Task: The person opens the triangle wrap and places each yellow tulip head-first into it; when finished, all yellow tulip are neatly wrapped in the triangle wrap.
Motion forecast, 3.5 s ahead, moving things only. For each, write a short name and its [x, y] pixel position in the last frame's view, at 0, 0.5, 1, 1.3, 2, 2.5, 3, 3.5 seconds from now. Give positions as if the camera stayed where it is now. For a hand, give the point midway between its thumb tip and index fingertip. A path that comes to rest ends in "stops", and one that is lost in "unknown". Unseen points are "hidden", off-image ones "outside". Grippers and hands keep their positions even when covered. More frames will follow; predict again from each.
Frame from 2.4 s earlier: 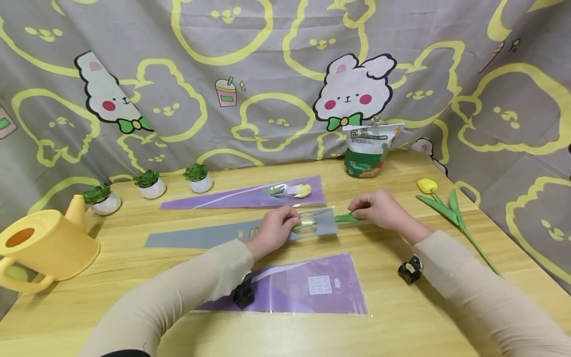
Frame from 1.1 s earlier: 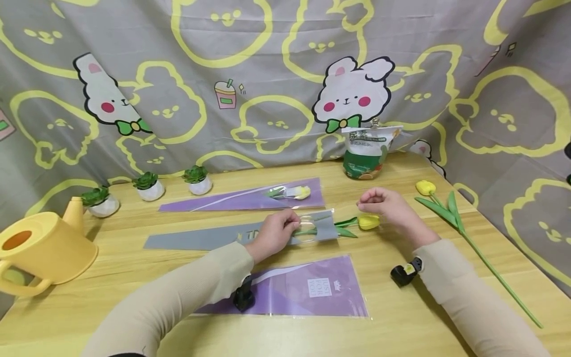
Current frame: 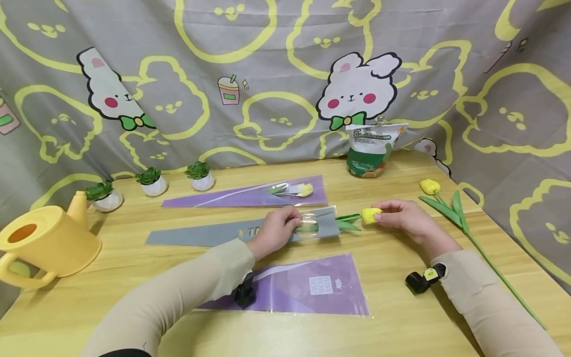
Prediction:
yellow tulip with green stem: [346, 220] [332, 216] [317, 218] [310, 218] stops
right hand: [374, 215] [358, 210] [340, 214] [332, 214] stops

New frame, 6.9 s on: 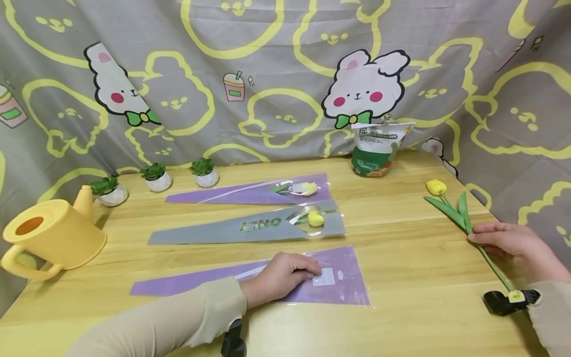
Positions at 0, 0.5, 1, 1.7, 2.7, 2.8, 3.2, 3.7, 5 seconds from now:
yellow tulip with green stem: hidden hidden hidden [434, 200] [443, 202] [442, 205] [438, 205] [432, 208] [364, 254]
left hand: [319, 277] [317, 277] [313, 276] [312, 273] [309, 268] stops

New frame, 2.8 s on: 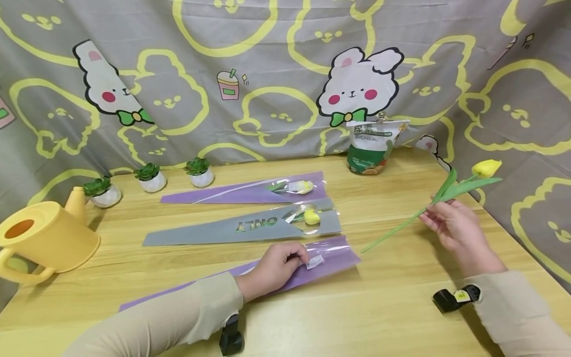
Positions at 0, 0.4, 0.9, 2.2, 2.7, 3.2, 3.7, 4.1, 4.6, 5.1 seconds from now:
yellow tulip with green stem: [436, 202] [432, 202] [427, 205] [360, 251] [360, 249] [360, 252] [360, 251] [359, 251] [355, 250] [339, 255]
right hand: [432, 202] [428, 203] [421, 207] [363, 267] [387, 223] [386, 236] [380, 244] [379, 246] [377, 246] [362, 252]

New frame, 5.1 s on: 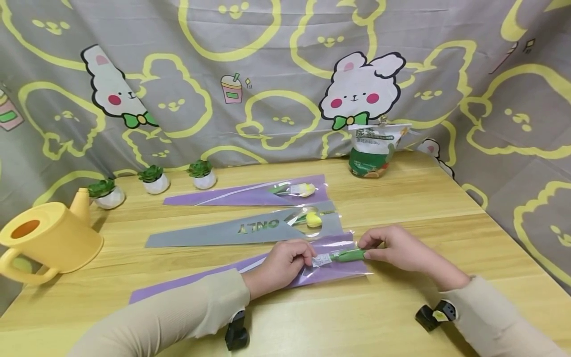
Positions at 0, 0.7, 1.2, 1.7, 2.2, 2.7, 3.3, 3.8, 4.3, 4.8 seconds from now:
yellow tulip with green stem: [341, 257] [339, 261] [340, 259] [341, 260] [338, 258] [332, 259] [325, 260] stops
right hand: [364, 254] [360, 248] [392, 246] [388, 256] [381, 252] [360, 255] [348, 257] [341, 257] stops

